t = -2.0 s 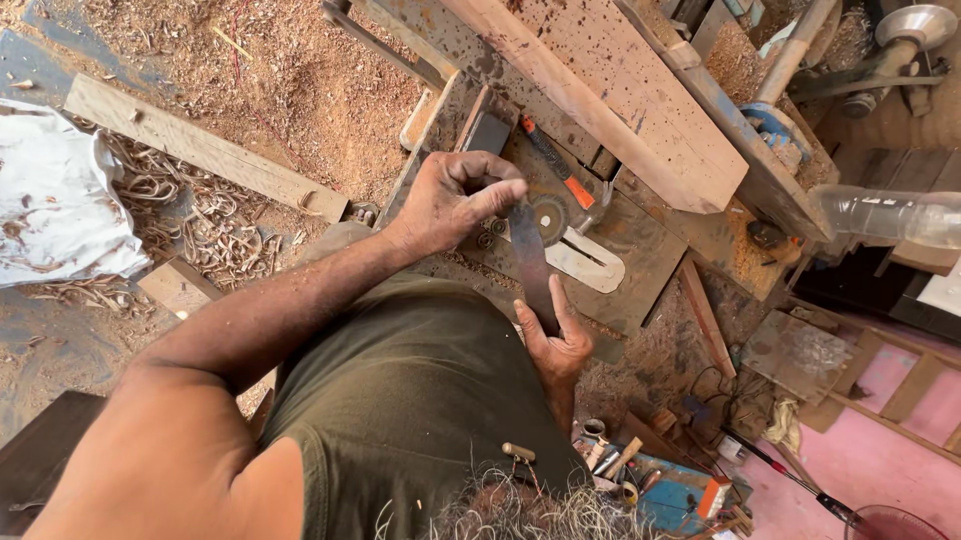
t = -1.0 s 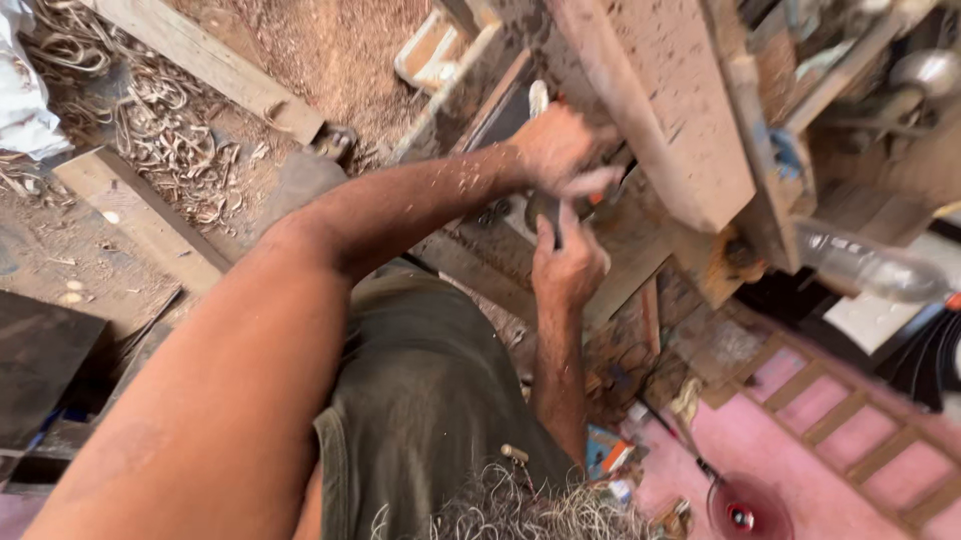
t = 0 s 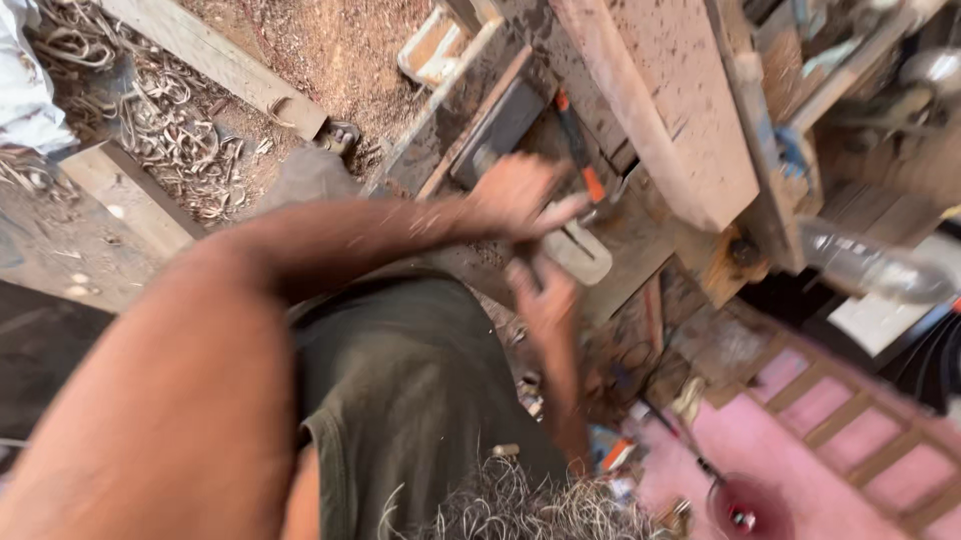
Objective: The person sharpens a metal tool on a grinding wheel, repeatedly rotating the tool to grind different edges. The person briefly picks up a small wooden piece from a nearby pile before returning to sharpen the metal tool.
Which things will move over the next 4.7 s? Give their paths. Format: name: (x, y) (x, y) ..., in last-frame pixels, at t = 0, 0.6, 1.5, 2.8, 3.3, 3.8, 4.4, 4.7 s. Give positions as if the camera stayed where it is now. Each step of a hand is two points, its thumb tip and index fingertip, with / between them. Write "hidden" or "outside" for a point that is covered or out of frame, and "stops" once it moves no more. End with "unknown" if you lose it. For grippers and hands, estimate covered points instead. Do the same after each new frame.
long flat steel chisel blade: (526, 255) (516, 256) (504, 262) (530, 179) (470, 223) (462, 214) (508, 141) (474, 217)
left hand: (583, 212)/(560, 191) (566, 219)/(550, 199) (559, 237)/(545, 196) (474, 166)/(524, 106) (399, 193)/(463, 161) (396, 146)/(456, 125) (413, 108)/(476, 93) (407, 182)/(488, 153)
right hand: (511, 263)/(530, 242) (503, 247)/(527, 226) (493, 264)/(502, 242) (523, 222)/(544, 179) (469, 245)/(484, 219) (474, 234)/(497, 203) (505, 181)/(518, 146) (473, 238)/(485, 203)

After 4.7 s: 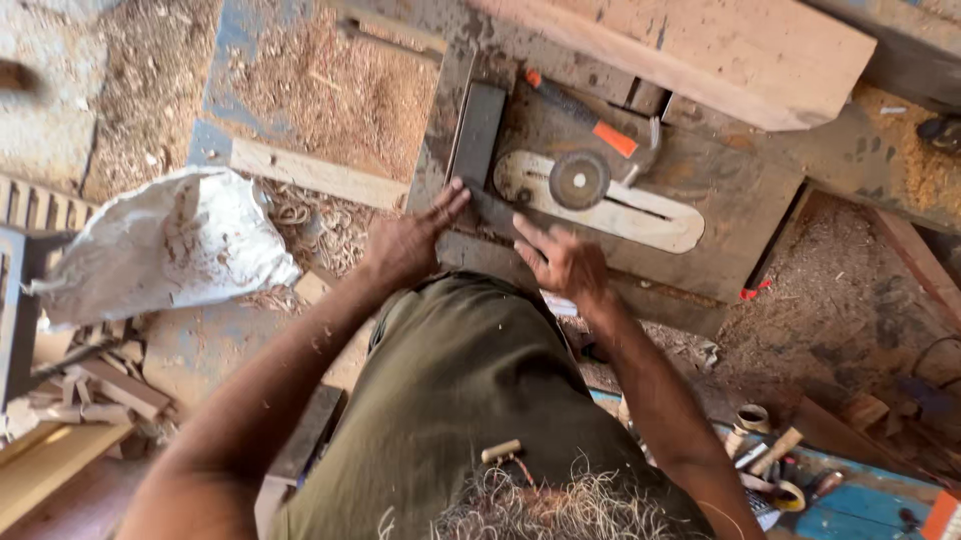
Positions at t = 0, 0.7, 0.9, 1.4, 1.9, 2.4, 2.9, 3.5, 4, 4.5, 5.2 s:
long flat steel chisel blade: (502, 219) (524, 124) (514, 119) (497, 143) (511, 122) (517, 116) (513, 115) (479, 165) (475, 192) (473, 210) (521, 121)
left hand: (424, 207)/(481, 155) (436, 119)/(486, 90) (431, 112)/(489, 73) (439, 158)/(487, 122) (444, 134)/(494, 93) (439, 113)/(502, 76) (437, 88)/(508, 72) (414, 160)/(453, 121) (404, 174)/(466, 149) (407, 187)/(466, 158) (441, 122)/(502, 90)
right hand: (515, 240)/(517, 204) (524, 149)/(529, 101) (505, 132)/(512, 85) (507, 173)/(511, 138) (514, 151)/(524, 120) (513, 140)/(526, 102) (508, 139)/(523, 106) (480, 187)/(498, 138) (478, 210)/(487, 172) (481, 221)/(484, 182) (522, 152)/(534, 119)

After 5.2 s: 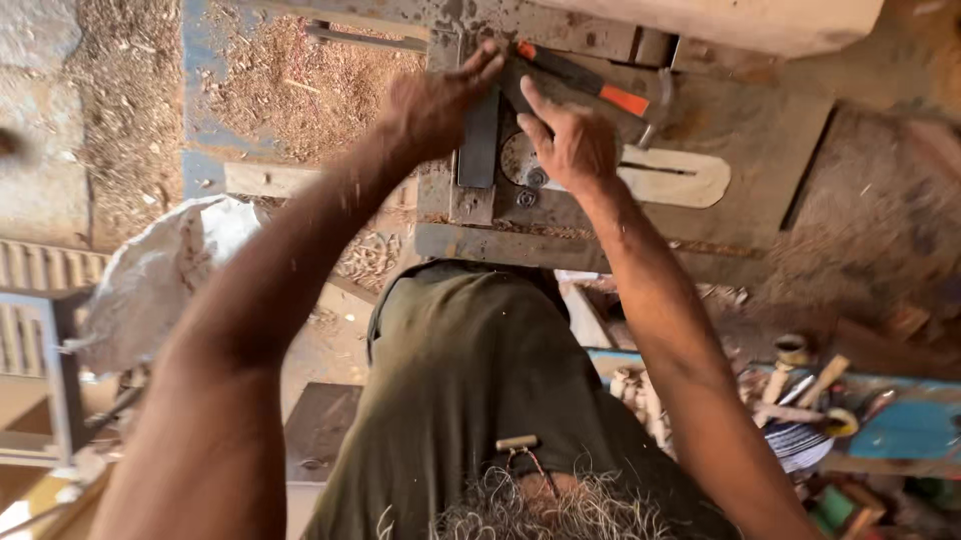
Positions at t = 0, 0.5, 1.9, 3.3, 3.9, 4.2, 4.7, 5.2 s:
long flat steel chisel blade: (520, 98) (507, 100) (514, 78) (506, 51) (569, 157) (561, 156) (555, 200) (544, 192)
left hand: (436, 115)/(494, 68) (430, 105)/(483, 66) (448, 104)/(486, 45) (469, 55)/outside (529, 191)/(546, 127) (518, 186)/(534, 132) (516, 225)/(545, 175) (485, 210)/(526, 153)
right hand: (526, 131)/(532, 92) (511, 124)/(513, 84) (518, 101)/(518, 59) (507, 76)/(511, 18) (564, 162)/(561, 116) (554, 166)/(545, 120) (547, 204)/(553, 158) (550, 202)/(552, 173)

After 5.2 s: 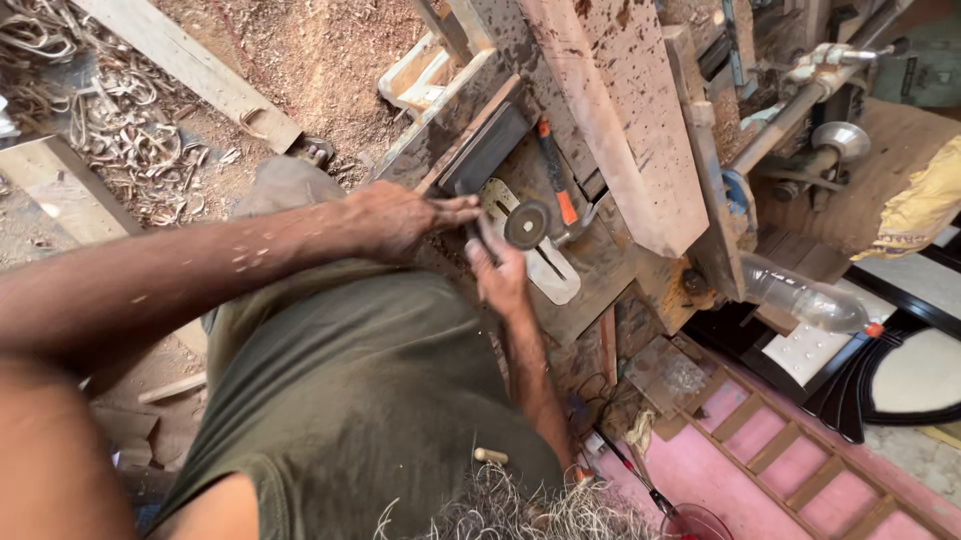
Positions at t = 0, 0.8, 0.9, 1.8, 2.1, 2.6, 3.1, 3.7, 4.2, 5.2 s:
long flat steel chisel blade: (478, 234) (497, 215) (477, 233) (480, 234) (522, 185) (505, 192) (497, 202) (475, 236) (472, 238) (481, 220)
left hand: (423, 217)/(491, 197) (449, 209)/(499, 183) (434, 235)/(488, 207) (419, 231)/(486, 206) (478, 187)/(513, 155) (465, 207)/(503, 161) (455, 199)/(500, 163) (425, 231)/(489, 202) (411, 241)/(480, 200) (413, 193)/(472, 189)
right hand: (475, 244)/(479, 219) (486, 219)/(505, 180) (476, 240)/(493, 201) (480, 233)/(490, 198) (517, 201)/(534, 165) (497, 199)/(518, 158) (488, 203)/(508, 169) (479, 229)/(488, 211) (464, 232)/(481, 190) (489, 231)/(473, 194)

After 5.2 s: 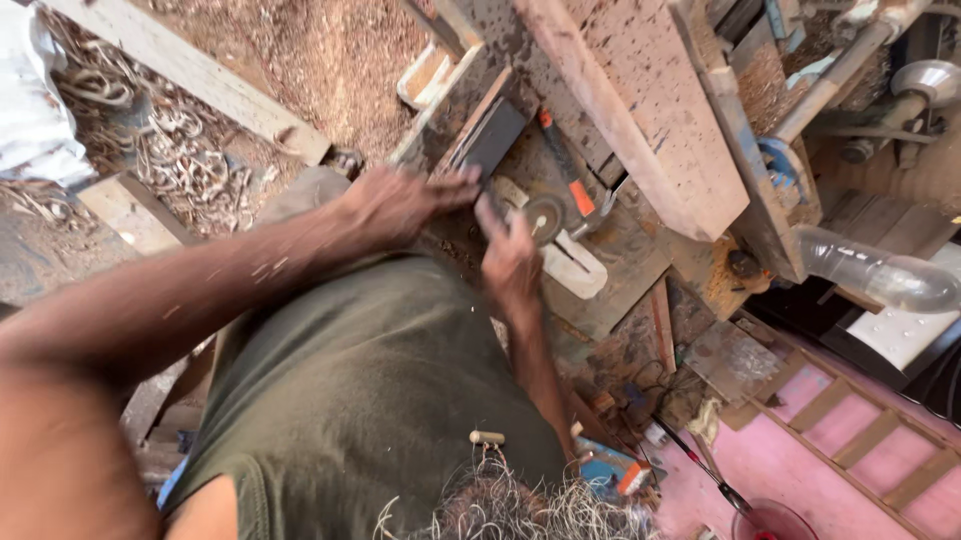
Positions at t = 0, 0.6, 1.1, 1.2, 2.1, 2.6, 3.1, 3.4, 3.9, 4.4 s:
long flat steel chisel blade: (491, 219) (475, 231) (526, 174) (521, 179) (533, 160) (514, 208) (518, 184) (524, 177) (530, 164) (543, 167)
left hand: (419, 199)/(479, 189) (395, 211)/(461, 200) (463, 169)/(528, 149) (464, 203)/(523, 152) (475, 178)/(534, 130) (482, 209)/(523, 154) (464, 187)/(518, 151) (469, 190)/(526, 140) (471, 157)/(538, 132) (483, 181)/(541, 130)
right hand: (502, 229)/(480, 194) (495, 234)/(466, 204) (528, 186)/(536, 150) (519, 187)/(531, 151) (525, 176)/(536, 152) (502, 216)/(521, 193) (509, 195)/(532, 154) (515, 188)/(537, 150) (518, 182)/(532, 153) (527, 179)/(546, 143)

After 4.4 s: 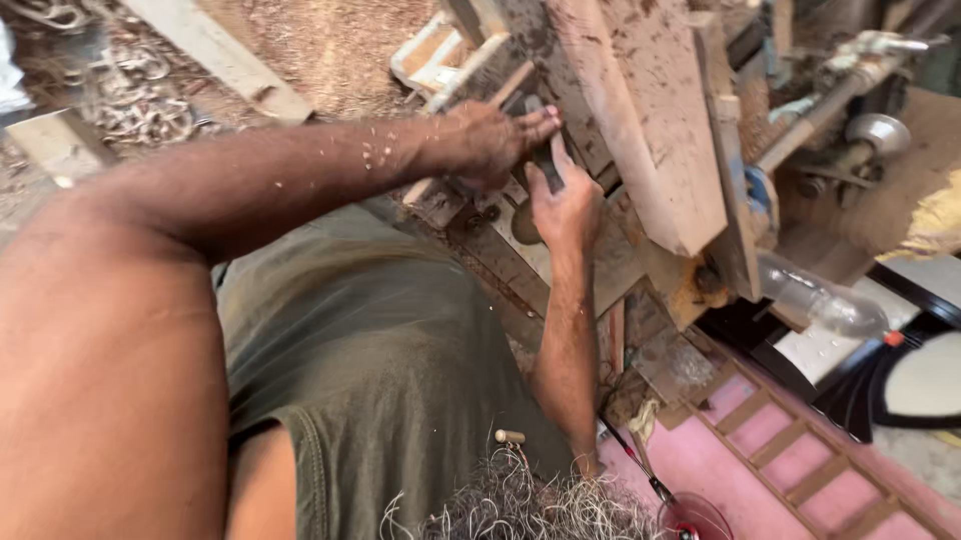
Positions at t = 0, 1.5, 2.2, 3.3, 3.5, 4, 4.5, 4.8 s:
long flat steel chisel blade: (547, 165) (512, 169) (559, 135) (558, 338) (557, 343) (514, 296) (504, 239) (505, 240)
left hand: (486, 171)/(549, 128) (447, 176)/(511, 137) (550, 76)/(604, 43) (578, 322)/(596, 302) (572, 325)/(595, 306) (521, 229)/(522, 204) (428, 233)/(482, 186) (427, 228)/(491, 183)
right hand: (530, 175)/(552, 141) (521, 208)/(519, 170) (546, 163)/(564, 116) (556, 333)/(534, 316) (556, 339)/(535, 320) (496, 320)/(538, 266) (506, 270)/(520, 237) (512, 273)/(521, 242)

